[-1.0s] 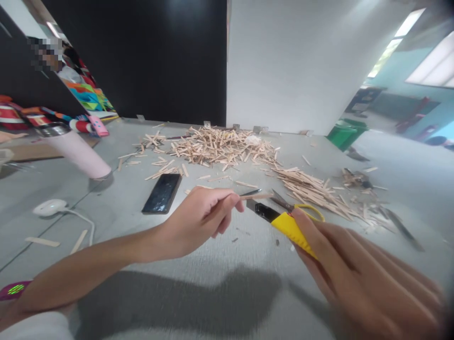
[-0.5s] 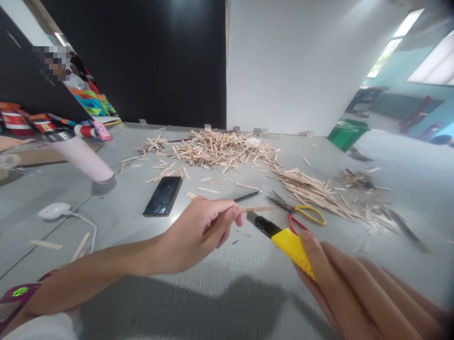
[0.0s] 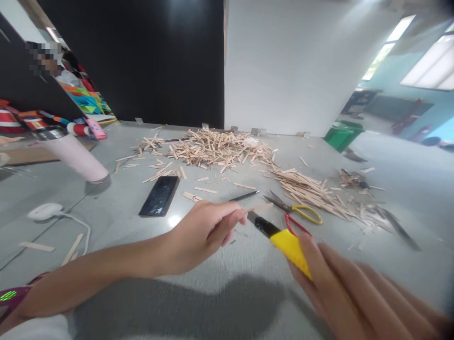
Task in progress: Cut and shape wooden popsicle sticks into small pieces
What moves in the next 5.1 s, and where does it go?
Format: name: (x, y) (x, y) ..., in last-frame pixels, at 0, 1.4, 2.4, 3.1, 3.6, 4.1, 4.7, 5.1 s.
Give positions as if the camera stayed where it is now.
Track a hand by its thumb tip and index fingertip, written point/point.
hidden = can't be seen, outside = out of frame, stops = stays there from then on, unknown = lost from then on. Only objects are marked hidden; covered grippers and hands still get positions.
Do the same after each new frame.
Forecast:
yellow utility knife: hidden (269, 235) (265, 241) (270, 234) (281, 242) (299, 253) (283, 238) (288, 256)
wooden popsicle stick: (250, 210) (250, 231) (249, 232) (250, 231) (249, 241) (255, 254) (255, 239) (257, 250)
left hand: (243, 212)/(241, 231) (251, 245)/(263, 234) (247, 248)/(264, 228) (249, 249)/(260, 239) (258, 245)/(255, 242) (271, 261)/(263, 254) (268, 242)/(257, 238) (274, 256)/(263, 255)

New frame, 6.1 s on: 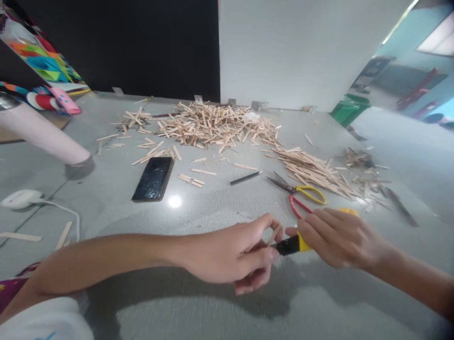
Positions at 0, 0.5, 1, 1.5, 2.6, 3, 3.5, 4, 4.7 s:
yellow utility knife: (304, 242) (308, 248) (290, 227) (278, 214) (278, 223) stops
wooden popsicle stick: (270, 243) (272, 270) (238, 263) (250, 202) (274, 229) (281, 255) (271, 242) (266, 237) (268, 221)
left hand: (293, 249)/(278, 247) (292, 248)/(278, 266) (273, 235)/(255, 257) (251, 199)/(268, 204) (271, 190)/(287, 230) (273, 251)/(276, 260) (250, 239)/(255, 246) (250, 228)/(248, 236) (259, 219)/(262, 225)

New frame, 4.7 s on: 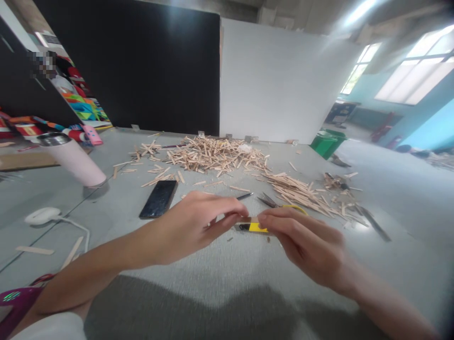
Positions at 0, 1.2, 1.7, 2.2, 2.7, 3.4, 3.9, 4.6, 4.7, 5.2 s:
red and yellow handled scissors: (275, 206) (275, 206) (278, 208) (280, 209) (286, 187) (257, 230) (258, 235) (258, 237) (258, 236) (262, 237)
wooden popsicle stick: (248, 219) (247, 225) (251, 213) (244, 198) (234, 180) (246, 205) (249, 218) (249, 220) stops
left hand: (242, 217)/(245, 223) (237, 228)/(235, 233) (247, 211)/(253, 207) (237, 204)/(237, 211) (232, 188)/(232, 190) (242, 212)/(238, 228) (247, 224)/(252, 241) (248, 228)/(253, 246) (249, 228)/(250, 245) (254, 226)/(251, 256)
right hand: (276, 227)/(258, 225) (272, 236)/(249, 235) (263, 211)/(256, 211) (286, 204)/(287, 204) (293, 197)/(298, 192) (267, 275)/(242, 234) (269, 291)/(246, 228) (262, 283)/(242, 238) (261, 273)/(242, 239) (255, 255)/(247, 258)

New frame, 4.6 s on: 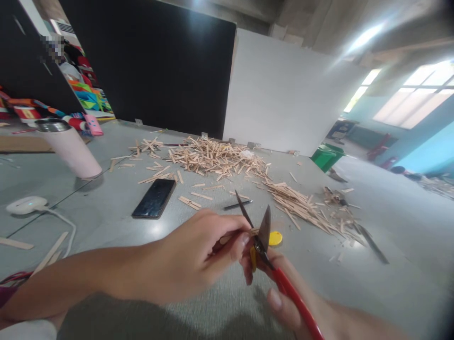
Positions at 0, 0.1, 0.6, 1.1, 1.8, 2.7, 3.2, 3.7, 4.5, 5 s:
left hand: (253, 242)/(256, 261) (253, 242)/(252, 260) (258, 240)/(254, 273) (257, 241)/(252, 262) (259, 242)/(253, 265) (259, 233)/(255, 258) (261, 240)/(255, 267) (263, 249)/(259, 270) (257, 239)/(252, 268) (258, 237)/(256, 268)
right hand: (265, 307)/(243, 251) (262, 293)/(243, 252) (257, 271)/(246, 273) (259, 274)/(251, 282) (258, 277)/(249, 283) (271, 297)/(240, 261) (267, 297)/(242, 265) (264, 299)/(242, 259) (260, 272)/(245, 274) (258, 271)/(245, 279)

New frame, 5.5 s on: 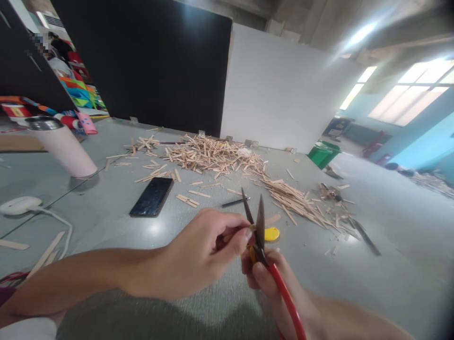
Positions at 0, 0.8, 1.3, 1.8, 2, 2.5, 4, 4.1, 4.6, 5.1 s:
red and yellow handled scissors: (259, 252) (258, 247) (271, 229) (293, 216) (291, 219) (285, 222) (262, 243) stops
wooden popsicle stick: (253, 228) (249, 213) (246, 198) (255, 233) (253, 235) (246, 241) (251, 216) (253, 220) (253, 226) (255, 231)
left hand: (254, 231)/(253, 256) (249, 216)/(243, 240) (246, 204)/(248, 214) (264, 235)/(264, 251) (263, 222)/(257, 248) (269, 229)/(257, 246) (255, 217)/(242, 245) (256, 221)/(246, 253) (252, 234)/(251, 252) (256, 239)/(252, 263)
right hand: (254, 265)/(248, 276) (261, 275)/(239, 267) (262, 242)/(249, 243) (261, 224)/(265, 236) (260, 227)/(264, 236) (255, 238)/(263, 236) (264, 277)/(244, 262) (262, 272)/(245, 261) (260, 266)/(243, 254) (257, 260)/(248, 265)

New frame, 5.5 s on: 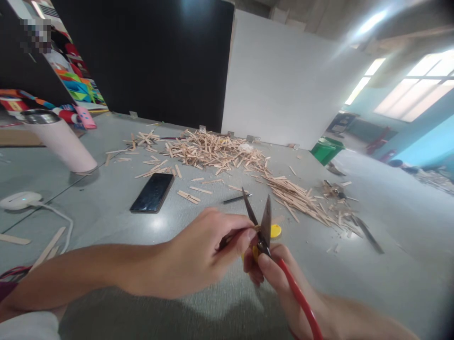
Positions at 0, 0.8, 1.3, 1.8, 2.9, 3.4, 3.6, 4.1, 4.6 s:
red and yellow handled scissors: (263, 244) (266, 249) (261, 248) (261, 246) (260, 243) (261, 240) (261, 232) (266, 232) (267, 234)
wooden popsicle stick: (257, 229) (260, 222) (256, 227) (255, 227) (255, 227) (254, 221) (253, 217) (241, 186) (240, 187)
left hand: (260, 233)/(253, 264) (265, 222)/(253, 255) (255, 228)/(252, 259) (253, 232)/(249, 256) (251, 235)/(240, 258) (255, 225)/(247, 249) (257, 218)/(249, 245) (239, 190)/(238, 209) (239, 192)/(230, 219)
right hand: (260, 256)/(251, 271) (273, 276)/(247, 262) (264, 274)/(241, 262) (259, 272)/(242, 253) (260, 253)/(259, 272) (258, 256)/(249, 267) (264, 255)/(251, 259) (256, 249)/(252, 256) (257, 241)/(281, 253)

